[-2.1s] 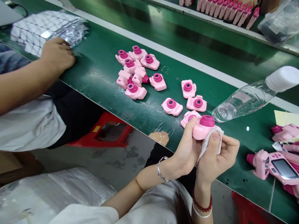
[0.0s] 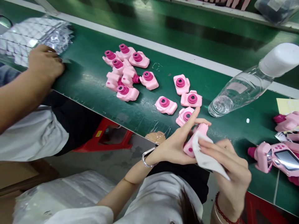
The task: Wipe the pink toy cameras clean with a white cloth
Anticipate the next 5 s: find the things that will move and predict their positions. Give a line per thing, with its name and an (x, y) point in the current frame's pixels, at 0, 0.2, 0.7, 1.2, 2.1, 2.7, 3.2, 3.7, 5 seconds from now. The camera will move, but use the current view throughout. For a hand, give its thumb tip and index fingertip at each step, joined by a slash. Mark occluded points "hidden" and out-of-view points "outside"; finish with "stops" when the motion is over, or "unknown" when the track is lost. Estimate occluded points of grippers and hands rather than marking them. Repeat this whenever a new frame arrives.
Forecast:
white cloth: (207, 157) (245, 151) (236, 159) (196, 160) (252, 151) (245, 174) (234, 174) (241, 169) (253, 163)
pink toy camera: (195, 140) (195, 133) (194, 137) (201, 132) (207, 141) (200, 134) (203, 143) (207, 150) (265, 151)
left hand: (199, 157)/(206, 112) (192, 141)/(209, 107) (196, 138)/(207, 122) (200, 113)/(202, 120) (214, 157)/(210, 127) (203, 149)/(204, 121) (206, 162)/(209, 126) (218, 176)/(214, 135) (248, 158)/(243, 152)
right hand: (203, 156)/(200, 149) (250, 151)/(242, 149) (238, 150)/(232, 150) (203, 160)/(190, 153) (254, 149)/(258, 144) (248, 156)/(246, 154) (242, 156)/(238, 151) (255, 155)/(245, 152) (241, 160)/(244, 154)

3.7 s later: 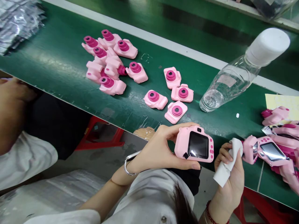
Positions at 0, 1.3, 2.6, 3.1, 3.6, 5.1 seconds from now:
white cloth: (229, 162) (239, 156) hidden (222, 154) (208, 155) hidden
pink toy camera: (195, 144) (251, 144) stops
pink toy camera: (176, 112) (176, 112) (177, 112) (182, 124) (177, 121) (179, 125)
left hand: (204, 170)/(202, 129) (234, 151)/(230, 145) (179, 120)/(177, 100) (184, 136)/(189, 114) (174, 138)/(190, 110) (158, 108)/(192, 109)
right hand: (242, 149)/(233, 146) (228, 154)/(232, 147) unknown

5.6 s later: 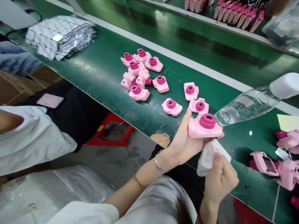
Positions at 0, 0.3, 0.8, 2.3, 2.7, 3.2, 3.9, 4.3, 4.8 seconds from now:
white cloth: (211, 157) (224, 158) (231, 140) (230, 165) (207, 161) (199, 139) (216, 162) (220, 155) (220, 164)
pink toy camera: (205, 126) (208, 127) (205, 127) (204, 154) (199, 138) (202, 134) (198, 135) (206, 143) (191, 142)
left hand: (187, 106)/(217, 123) (190, 107)/(223, 128) (197, 115)/(215, 122) (206, 168)/(216, 138) (204, 151)/(209, 118) (202, 118)/(206, 130) (199, 117)/(200, 122) (217, 151)/(211, 130) (177, 135)/(202, 135)
right hand: (216, 155)/(206, 163) (232, 164)/(217, 172) (223, 133)/(226, 126) (244, 143)/(230, 160) (205, 160)/(200, 149) (196, 145)/(193, 134) (216, 163)/(215, 154) (221, 160)/(219, 147) (232, 166)/(216, 159)

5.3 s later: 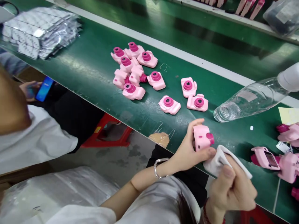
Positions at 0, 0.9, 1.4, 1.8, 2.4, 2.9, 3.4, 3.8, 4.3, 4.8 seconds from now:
white cloth: (222, 162) (217, 143) (238, 140) (235, 156) (245, 157) (249, 163) (239, 143) (266, 172) (279, 189) (252, 167)
pink toy camera: (203, 138) (205, 143) (210, 148) (210, 143) (212, 150) (213, 146) (213, 148) (217, 147) (238, 148) (250, 146)
pink toy camera: (198, 103) (198, 103) (198, 103) (198, 103) (198, 103) (198, 103) (198, 103) (198, 103) (198, 103) (200, 113)
left hand: (214, 152)/(203, 122) (207, 151)/(211, 129) (210, 162)/(217, 134) (213, 157)/(217, 129) (214, 166)/(217, 134) (212, 161)/(217, 130) (214, 161)/(219, 135) (220, 164)/(220, 134) (238, 165)/(238, 134) (203, 125)/(205, 104)
right hand: (221, 163)/(215, 149) (212, 144)/(211, 134) (231, 137)/(232, 129) (226, 152)/(224, 145) (243, 147)/(244, 144) (255, 154)/(256, 153) (233, 138)/(229, 133) (274, 161)/(277, 158) (291, 182)/(297, 183) unknown

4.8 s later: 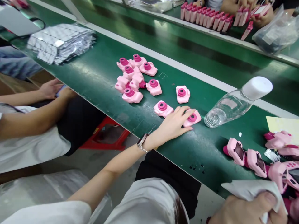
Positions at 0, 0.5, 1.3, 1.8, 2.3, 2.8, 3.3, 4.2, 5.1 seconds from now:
white cloth: (235, 171) (211, 149) (210, 166) (195, 163) (212, 156) (198, 167) (196, 160) (193, 147) (209, 158)
pink toy camera: (191, 118) (192, 156) (183, 143) (183, 139) (185, 147) (181, 139) (185, 142) (193, 133) (186, 133)
left hand: (193, 129)/(195, 109) (196, 180)/(205, 142) (179, 140)/(196, 126) (172, 124)/(191, 127) (170, 130)/(197, 131) (167, 120)/(194, 123) (164, 127)/(193, 125) (182, 118)/(201, 131) (181, 123)/(197, 127)

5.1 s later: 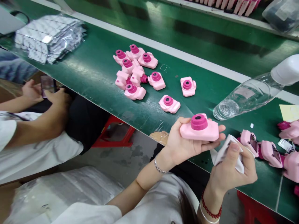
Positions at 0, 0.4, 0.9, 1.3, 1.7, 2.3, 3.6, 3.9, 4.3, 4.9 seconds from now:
white cloth: (228, 154) (225, 140) (238, 158) (217, 153) (225, 157) (211, 141) (215, 157) (219, 152) (213, 165) (225, 143)
pink toy camera: (199, 128) (191, 143) (202, 149) (199, 145) (196, 137) (202, 132) (201, 130) (216, 136) (209, 139) (203, 141)
left hand: (194, 118)/(212, 122) (188, 126)/(196, 133) (196, 161)/(216, 125) (198, 157)/(213, 116) (196, 154)/(208, 121) (203, 121)/(203, 120) (197, 119)/(200, 125) (225, 152)/(213, 122) (199, 128)/(213, 123) (192, 111)/(208, 136)
right hand: (233, 143)/(230, 142) (219, 133)/(214, 133) (255, 142)/(240, 147) (209, 146)/(205, 141) (220, 148)/(217, 144) (206, 135)/(204, 132) (213, 149)/(214, 144) (212, 146)/(208, 142) (226, 148)/(213, 150) (228, 131)/(224, 131)

